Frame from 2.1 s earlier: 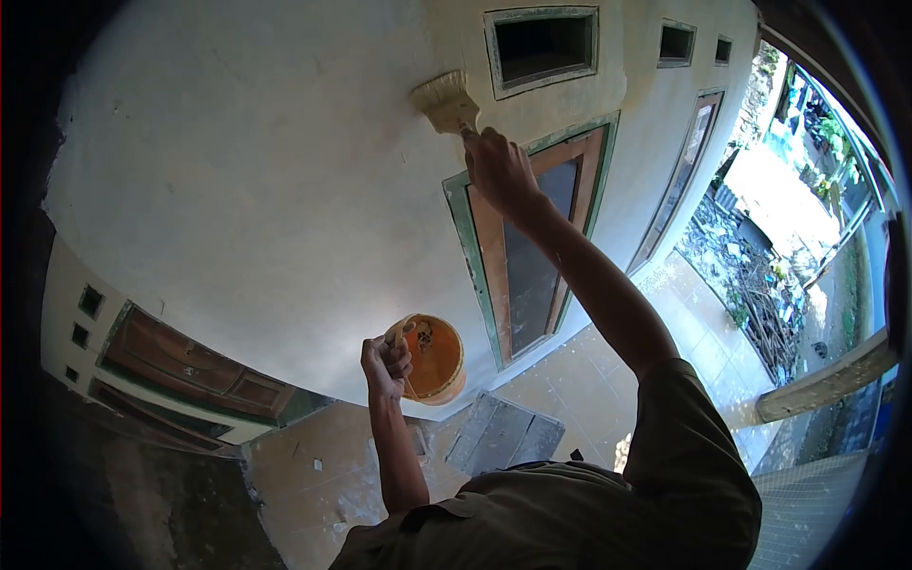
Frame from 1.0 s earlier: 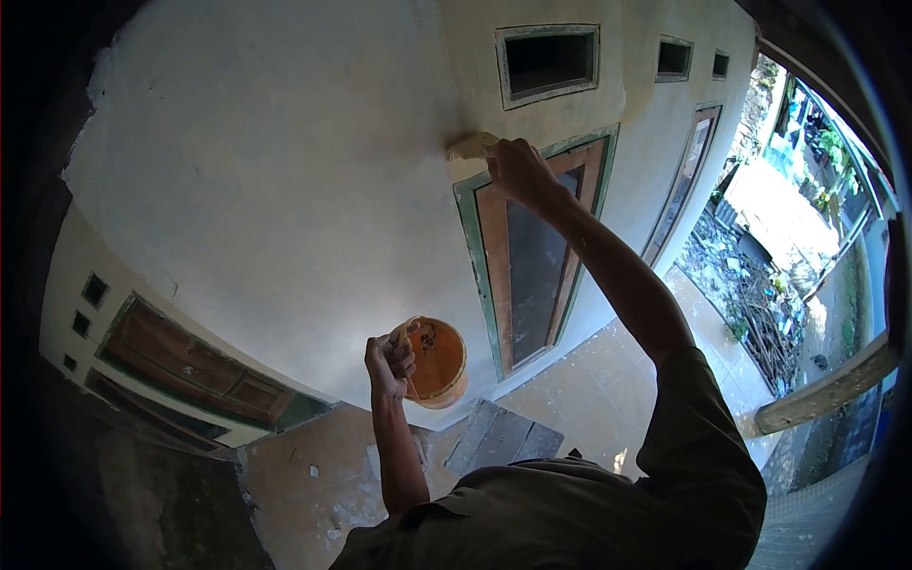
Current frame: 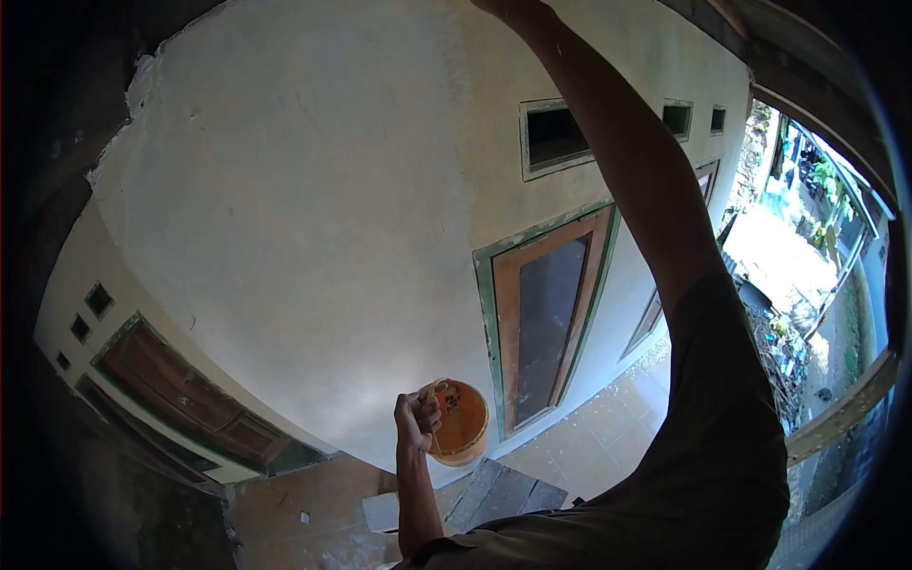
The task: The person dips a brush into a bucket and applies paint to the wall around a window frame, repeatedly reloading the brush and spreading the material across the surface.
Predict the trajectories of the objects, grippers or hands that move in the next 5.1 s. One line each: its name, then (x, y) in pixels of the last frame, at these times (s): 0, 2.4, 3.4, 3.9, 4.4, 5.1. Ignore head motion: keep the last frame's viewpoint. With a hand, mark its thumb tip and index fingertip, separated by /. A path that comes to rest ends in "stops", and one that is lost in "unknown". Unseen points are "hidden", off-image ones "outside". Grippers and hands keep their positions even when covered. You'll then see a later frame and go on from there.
wide paintbrush: hidden hidden (510, 402) (500, 392) (491, 396) (484, 365)
small orange paint bucket: (453, 422) hidden (437, 421) stops

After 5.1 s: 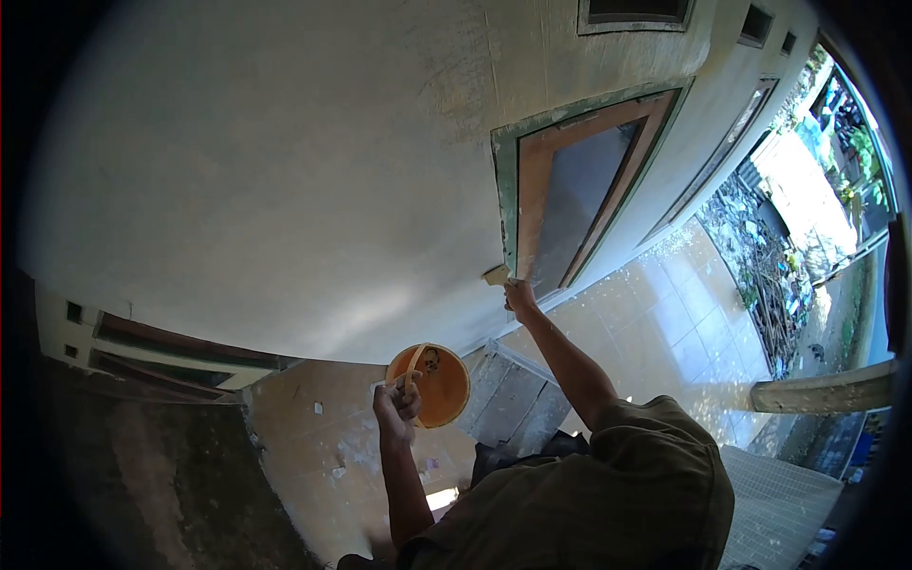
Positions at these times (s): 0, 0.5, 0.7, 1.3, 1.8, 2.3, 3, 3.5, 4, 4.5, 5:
wide paintbrush: (497, 276) (476, 192) (437, 15) (510, 313) (545, 379) (578, 372) (522, 339) (519, 335) (538, 349) (533, 354) (528, 358)
small orange paint bucket: (429, 385) (442, 386) (441, 388) (441, 380) (488, 386) (537, 396) (481, 380) (485, 380) (492, 387) (490, 390) (485, 393)
left hand: (387, 380)/(417, 374) (402, 371)/(432, 363) (401, 369)/(432, 362) (410, 372)/(437, 364) (484, 381)/(499, 367) (524, 364)/(529, 369) (456, 337)/(470, 336) (452, 340)/(454, 340) (458, 353)/(480, 346) (457, 354)/(483, 345) (460, 358)/(469, 352)
right hand: (504, 283)/(503, 286) (505, 187)/(496, 187) (531, 55)/(507, 58) (534, 350)/(537, 333) (571, 407)/(570, 386) (603, 402)/(604, 379) (559, 341)/(560, 332) (556, 328)/(561, 319) (553, 354)/(557, 352) (520, 348)/(522, 345) (518, 345)/(520, 346)

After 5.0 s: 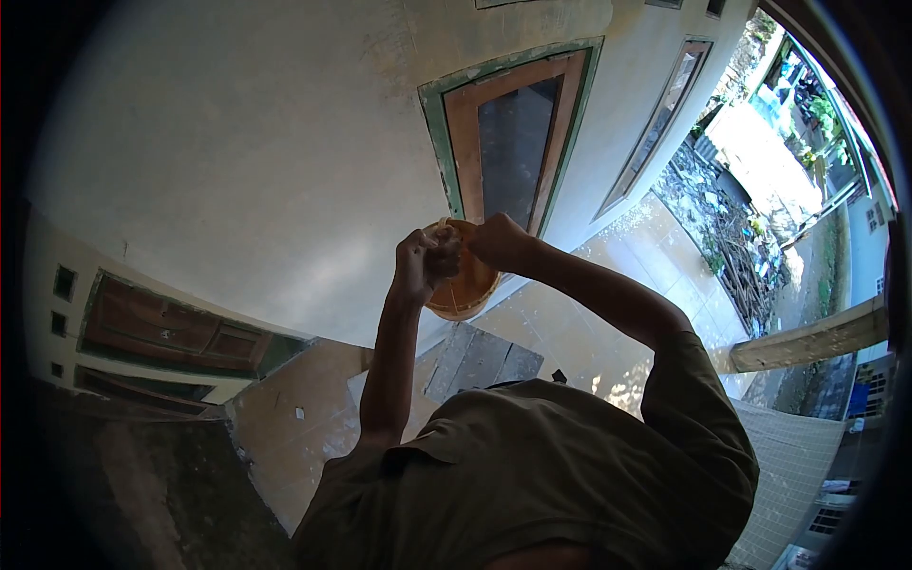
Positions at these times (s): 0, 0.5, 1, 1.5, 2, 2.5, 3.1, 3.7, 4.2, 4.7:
wide paintbrush: (493, 247) (490, 253) (490, 268) (484, 254) (473, 247) (474, 249) (441, 240) (446, 269) (448, 331) (440, 286)
small orange paint bucket: (459, 272) (455, 272) (450, 271) (444, 272) (440, 271) (430, 275) (399, 274) (398, 275) (403, 322) (404, 327)
left hand: (434, 240)/(441, 236) (431, 241)/(444, 236) (428, 241)/(437, 238) (420, 240)/(428, 239) (411, 240)/(418, 237) (402, 244)/(414, 241) (360, 245)/(374, 237) (358, 251)/(374, 243) (380, 314)/(391, 312) (377, 315)/(385, 312)
right hand: (483, 251)/(485, 251) (522, 246)/(515, 236) (535, 265)/(523, 255) (528, 263)/(522, 252) (524, 259)/(514, 252) (525, 259)/(512, 246) (494, 250)/(482, 229) (493, 274)/(480, 260) (487, 341)/(480, 330) (488, 297)/(477, 282)

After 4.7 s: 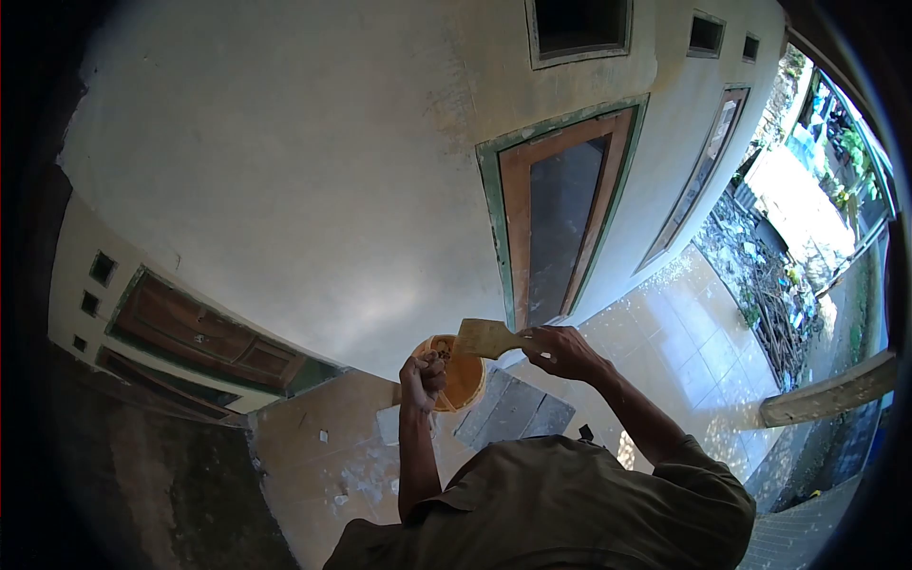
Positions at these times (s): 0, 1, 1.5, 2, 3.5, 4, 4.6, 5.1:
wide paintbrush: (486, 339) hidden outside outside (488, 133) (450, 21) outside outside
small orange paint bucket: (447, 373) (463, 350) (458, 336) (476, 322) (470, 346) (469, 344) (469, 350) (469, 332)
left hand: (423, 360)/(431, 358) (438, 321)/(447, 319) (441, 313)/(444, 313) (457, 302)/(468, 301) (449, 323)/(454, 322) (447, 322)/(452, 320) (448, 324)/(454, 324) (451, 316)/(457, 314)
right hand: (530, 353)/(521, 338) outside outside outside (512, 156)/(514, 157) (477, 11)/(483, 0) outside outside

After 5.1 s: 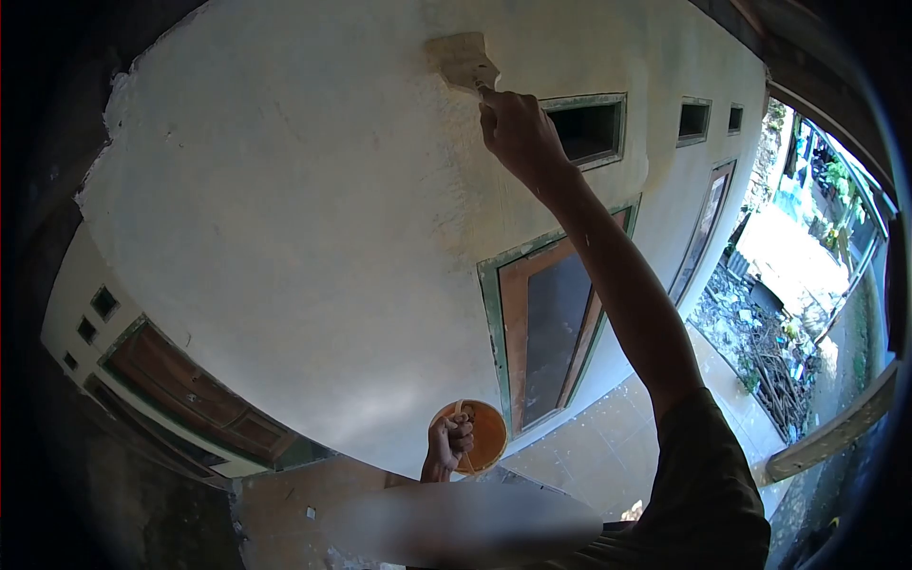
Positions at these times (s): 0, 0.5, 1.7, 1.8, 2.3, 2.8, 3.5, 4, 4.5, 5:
wide paintbrush: (466, 63) (494, 229) outside outside (517, 193) (530, 230) (511, 124) (490, 36) (514, 260) (514, 104)
right hand: (488, 110)/(485, 99) (513, 269)/(512, 261) outside outside (541, 226)/(536, 217) (550, 232)/(553, 233) outside (511, 76)/(511, 67) (539, 293)/(534, 286) (549, 165)/(544, 138)

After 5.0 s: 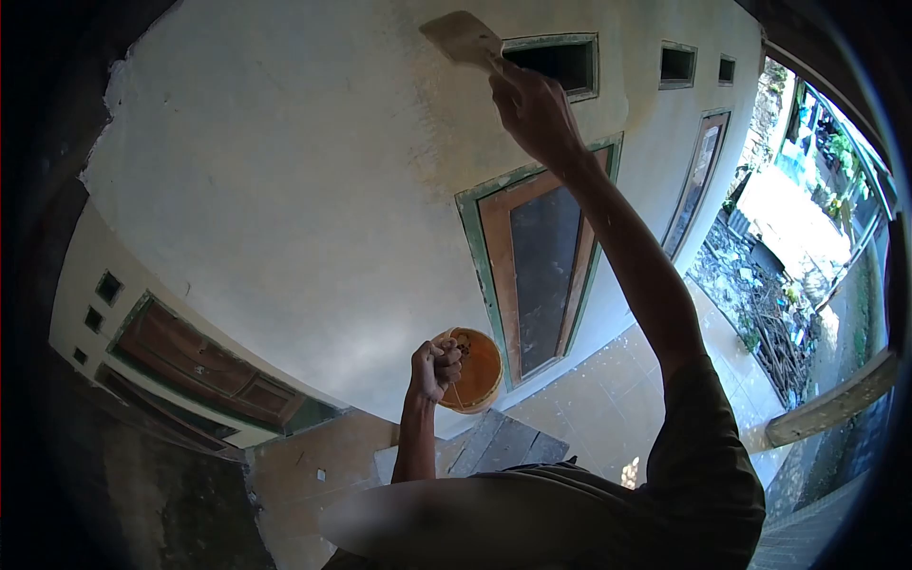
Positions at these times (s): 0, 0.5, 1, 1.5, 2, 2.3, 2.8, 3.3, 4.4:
wide paintbrush: (463, 40) (469, 62) (473, 78) (506, 199) (487, 163) (475, 141) (453, 102) (495, 235) (502, 144)
right hand: (500, 90)/(494, 67) outside (495, 117)/(491, 99) (530, 205)/(531, 204) outside outside (474, 143)/(470, 122) (517, 246)/(516, 242) (525, 140)/(524, 133)

